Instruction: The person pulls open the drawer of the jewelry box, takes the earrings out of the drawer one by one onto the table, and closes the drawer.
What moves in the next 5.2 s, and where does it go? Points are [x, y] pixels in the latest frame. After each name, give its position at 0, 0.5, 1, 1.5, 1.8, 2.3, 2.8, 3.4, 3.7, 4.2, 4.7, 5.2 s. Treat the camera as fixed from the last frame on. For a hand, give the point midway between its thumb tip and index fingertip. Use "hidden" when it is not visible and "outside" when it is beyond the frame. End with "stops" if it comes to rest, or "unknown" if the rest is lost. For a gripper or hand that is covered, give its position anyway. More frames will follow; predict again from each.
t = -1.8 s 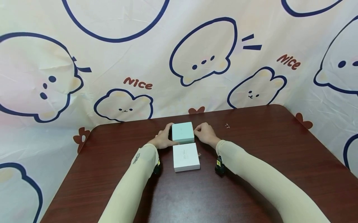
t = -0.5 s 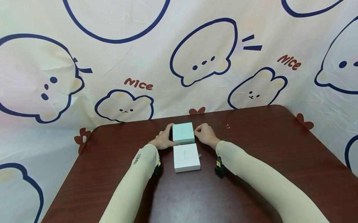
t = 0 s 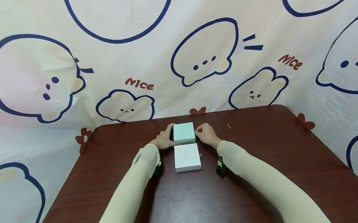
left hand: [174, 132] [174, 132] [174, 132] [172, 132] [172, 132] [170, 133] [168, 134] [164, 135] [162, 136] [163, 138] [166, 141] [170, 145]
right hand: [192, 133] [191, 133] [192, 133] [197, 133] [198, 133] [199, 133] [200, 133] [201, 137] [200, 139] [201, 143] [200, 148] [200, 153]

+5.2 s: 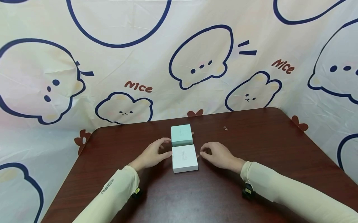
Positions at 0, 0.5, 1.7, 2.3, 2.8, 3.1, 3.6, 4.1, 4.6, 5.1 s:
left hand: [168, 146] [171, 151] [172, 156] stops

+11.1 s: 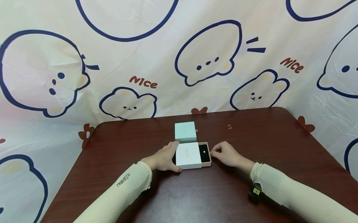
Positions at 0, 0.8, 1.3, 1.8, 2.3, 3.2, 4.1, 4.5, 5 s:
right hand: [208, 154] [209, 154] [210, 153] [211, 153] [212, 153] [214, 153] [215, 153] stops

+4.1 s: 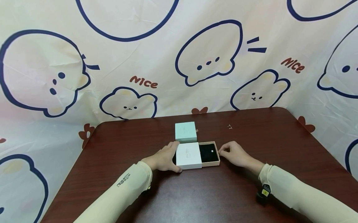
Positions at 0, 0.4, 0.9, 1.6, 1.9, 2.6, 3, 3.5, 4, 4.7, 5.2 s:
right hand: [216, 153] [217, 153] [217, 153] [218, 153] [219, 153] [221, 153] [221, 153] [221, 153] [221, 151] [220, 146] [218, 144]

